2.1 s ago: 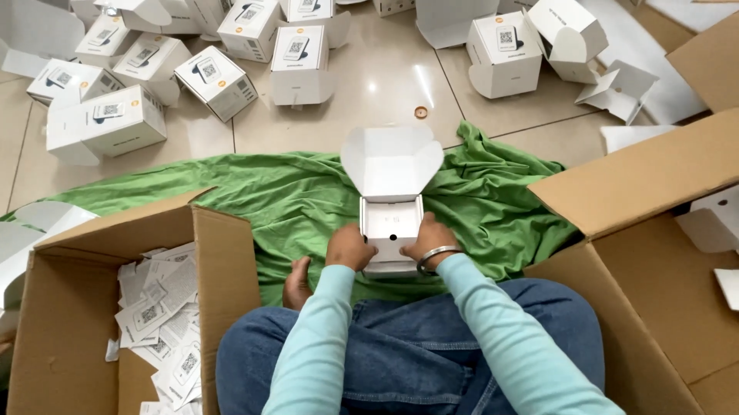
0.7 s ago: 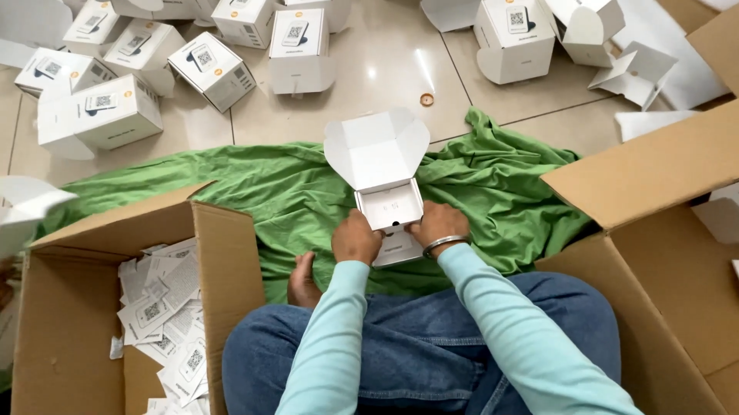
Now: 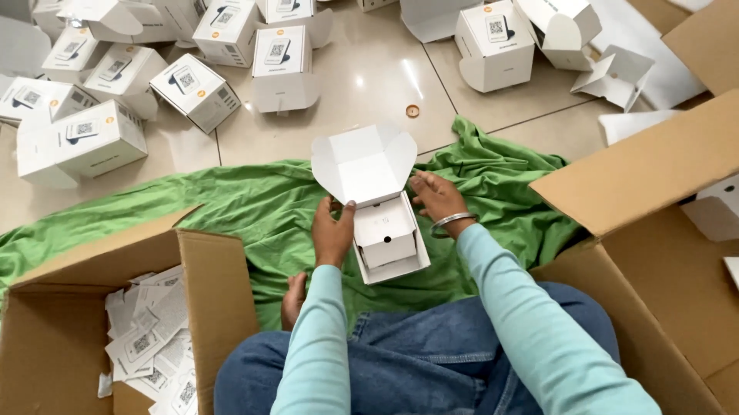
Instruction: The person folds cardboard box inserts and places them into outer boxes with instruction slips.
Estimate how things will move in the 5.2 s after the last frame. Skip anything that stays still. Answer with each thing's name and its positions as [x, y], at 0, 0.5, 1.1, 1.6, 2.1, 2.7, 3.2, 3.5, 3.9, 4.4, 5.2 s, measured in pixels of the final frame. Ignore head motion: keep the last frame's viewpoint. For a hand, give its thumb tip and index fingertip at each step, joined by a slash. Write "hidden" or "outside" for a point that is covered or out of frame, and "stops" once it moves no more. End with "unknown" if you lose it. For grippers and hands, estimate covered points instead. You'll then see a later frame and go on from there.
white printed product box: [379, 213] [382, 201] [397, 233] [398, 234] [398, 237] [404, 241] [383, 235] [378, 230] [373, 239] [362, 241] outside
green cloth: [283, 213] [283, 213] [283, 213] [283, 213] [283, 213] [283, 213] [283, 213] [283, 213] [283, 213] [283, 213] [314, 222]
left hand: [356, 205]/[340, 200] [348, 197]/[346, 193] [372, 239]/[369, 235] [370, 245]/[368, 242] [322, 239]/[333, 241] [375, 252]/[376, 235] [371, 239]/[362, 229] [361, 226]/[351, 229] [347, 224]/[352, 239] [343, 233]/[338, 254] [384, 226]/[379, 228]
right hand: [411, 182]/[410, 176] [406, 172]/[406, 166] [423, 224]/[432, 218] [421, 229]/[428, 224] [464, 190]/[447, 208] [431, 202]/[432, 215] [403, 227]/[416, 235] [401, 220]/[406, 219] [392, 226]/[392, 223] [377, 211]/[381, 217] [429, 199]/[439, 178]

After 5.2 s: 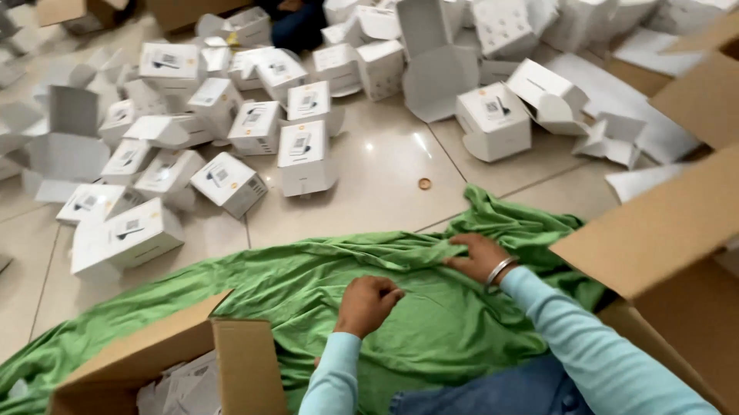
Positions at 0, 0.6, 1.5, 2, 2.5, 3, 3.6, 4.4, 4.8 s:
white printed product box: [494, 122] [494, 122] [513, 129] [439, 237] [346, 315] [326, 345] [358, 350] [369, 390] [369, 390]
green cloth: [335, 294] [496, 253] outside stops
left hand: [405, 291]/[399, 293] [506, 183]/[487, 171] [490, 167]/[499, 167] [413, 308]/[345, 260] [347, 351]/[317, 326] [325, 345]/[266, 324] [346, 362]/[333, 349] [400, 357]/[404, 336] [711, 391]/[732, 397]
right hand: [446, 257]/[453, 235] [517, 191]/[535, 178] [535, 177]/[533, 180] [463, 266]/[454, 257] [435, 310]/[401, 315] [396, 351]/[387, 350] [414, 364]/[401, 360] [432, 361]/[436, 340] outside

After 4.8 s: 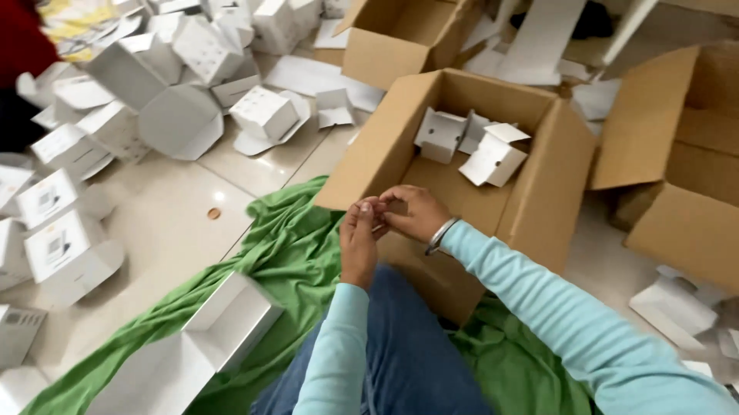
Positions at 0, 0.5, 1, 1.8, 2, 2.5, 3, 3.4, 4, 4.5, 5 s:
left hand: [363, 204]/[378, 203] [529, 245]/[537, 249] [363, 228]/[366, 244] outside outside outside outside outside outside outside outside
right hand: [383, 214]/[380, 198] [539, 279]/[548, 251] [406, 240]/[405, 237] outside outside outside outside outside outside outside outside

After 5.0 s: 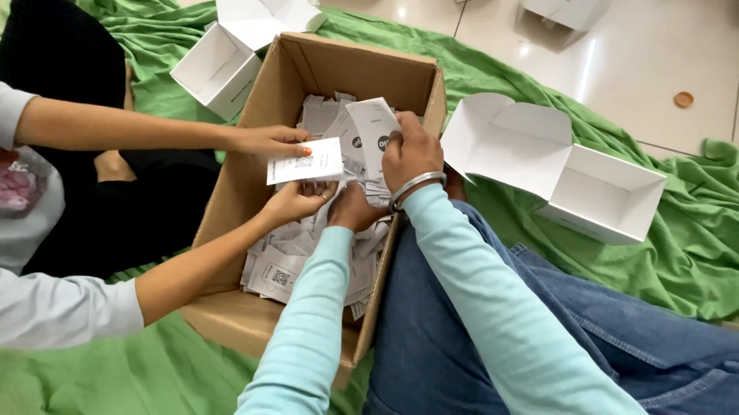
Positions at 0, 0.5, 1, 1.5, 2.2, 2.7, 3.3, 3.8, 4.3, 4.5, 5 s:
Jio logo leaflet: [378, 136] [376, 140] [372, 138] [413, 115] [401, 119] [363, 161] [368, 152] [352, 159] [397, 126] [401, 123] [617, 120]
QR code leaflet: hidden hidden hidden [343, 176] [353, 164] [344, 141] [343, 130] hidden hidden hidden [555, 132]
left hand: [392, 225]/[357, 196] [357, 197]/[355, 195] [383, 216]/[366, 221] [339, 154]/[357, 152] [334, 144]/[340, 146] [317, 151]/[332, 137] [315, 144]/[328, 129] [348, 158]/[346, 148] [377, 192]/[374, 179] [377, 184]/[372, 179] [506, 104]/[518, 106]
right hand: [397, 135]/[394, 123] [395, 137]/[391, 125] [395, 134]/[389, 125] [424, 118]/[422, 106] [420, 117]/[415, 110] [377, 150]/[381, 140] [394, 136]/[397, 117] [371, 166]/[373, 163] [413, 130]/[407, 114] [417, 132]/[410, 118] [621, 147]/[614, 144]

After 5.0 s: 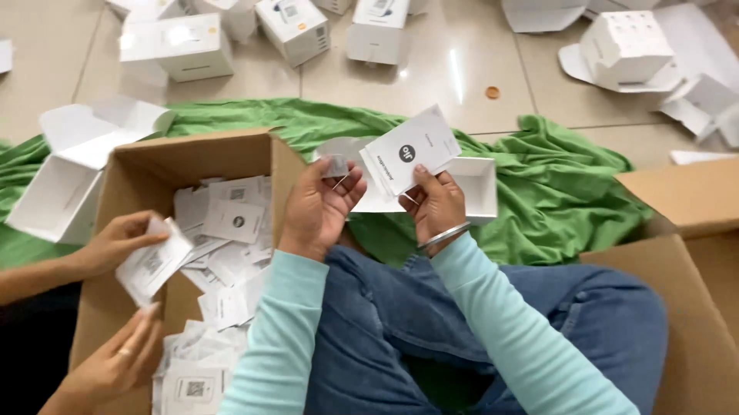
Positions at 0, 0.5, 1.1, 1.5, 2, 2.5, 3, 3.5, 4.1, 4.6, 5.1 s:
Jio logo leaflet: [412, 151] [587, 168] [633, 143] [592, 159] [572, 165] [544, 175] [541, 192] [533, 204] [517, 208] [501, 190] [515, 195]
QR code leaflet: [375, 171] [527, 161] [469, 151] [470, 162] [464, 183] [466, 158] [476, 174] hidden hidden hidden hidden
small white sachet: [335, 166] hidden hidden hidden hidden [454, 191] [465, 196] [467, 213] [455, 215] [447, 217] [440, 218]
left hand: [324, 161]/[337, 159] [486, 192]/[488, 185] [458, 171]/[459, 162] [484, 192]/[479, 184] [479, 190]/[477, 190] [448, 189]/[451, 180] [457, 192]/[456, 187] [461, 203]/[438, 185] [457, 205]/[430, 188] [465, 205]/[435, 188] [428, 170]/[433, 173]
right hand: [422, 170]/[419, 168] [524, 200]/[523, 193] [578, 185]/[575, 182] [510, 197]/[505, 192] [501, 197]/[517, 187] [499, 191]/[498, 187] [491, 206]/[485, 198] [497, 202]/[490, 198] [491, 204]/[494, 195] [459, 206]/[472, 197] [495, 195]/[495, 179]

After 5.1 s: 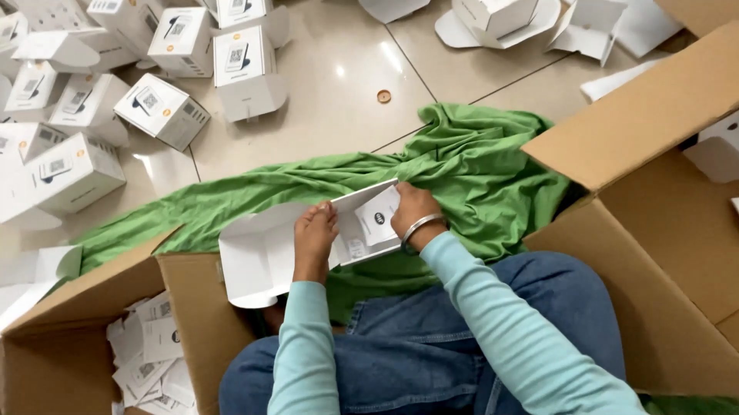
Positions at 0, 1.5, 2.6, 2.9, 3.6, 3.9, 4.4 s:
white printed product box: [344, 234] [549, 390] stops
left hand: [325, 204]/[333, 204] [423, 212]/[418, 236] outside outside outside outside outside
right hand: [401, 203]/[396, 187] [464, 216]/[464, 193] outside outside outside outside outside

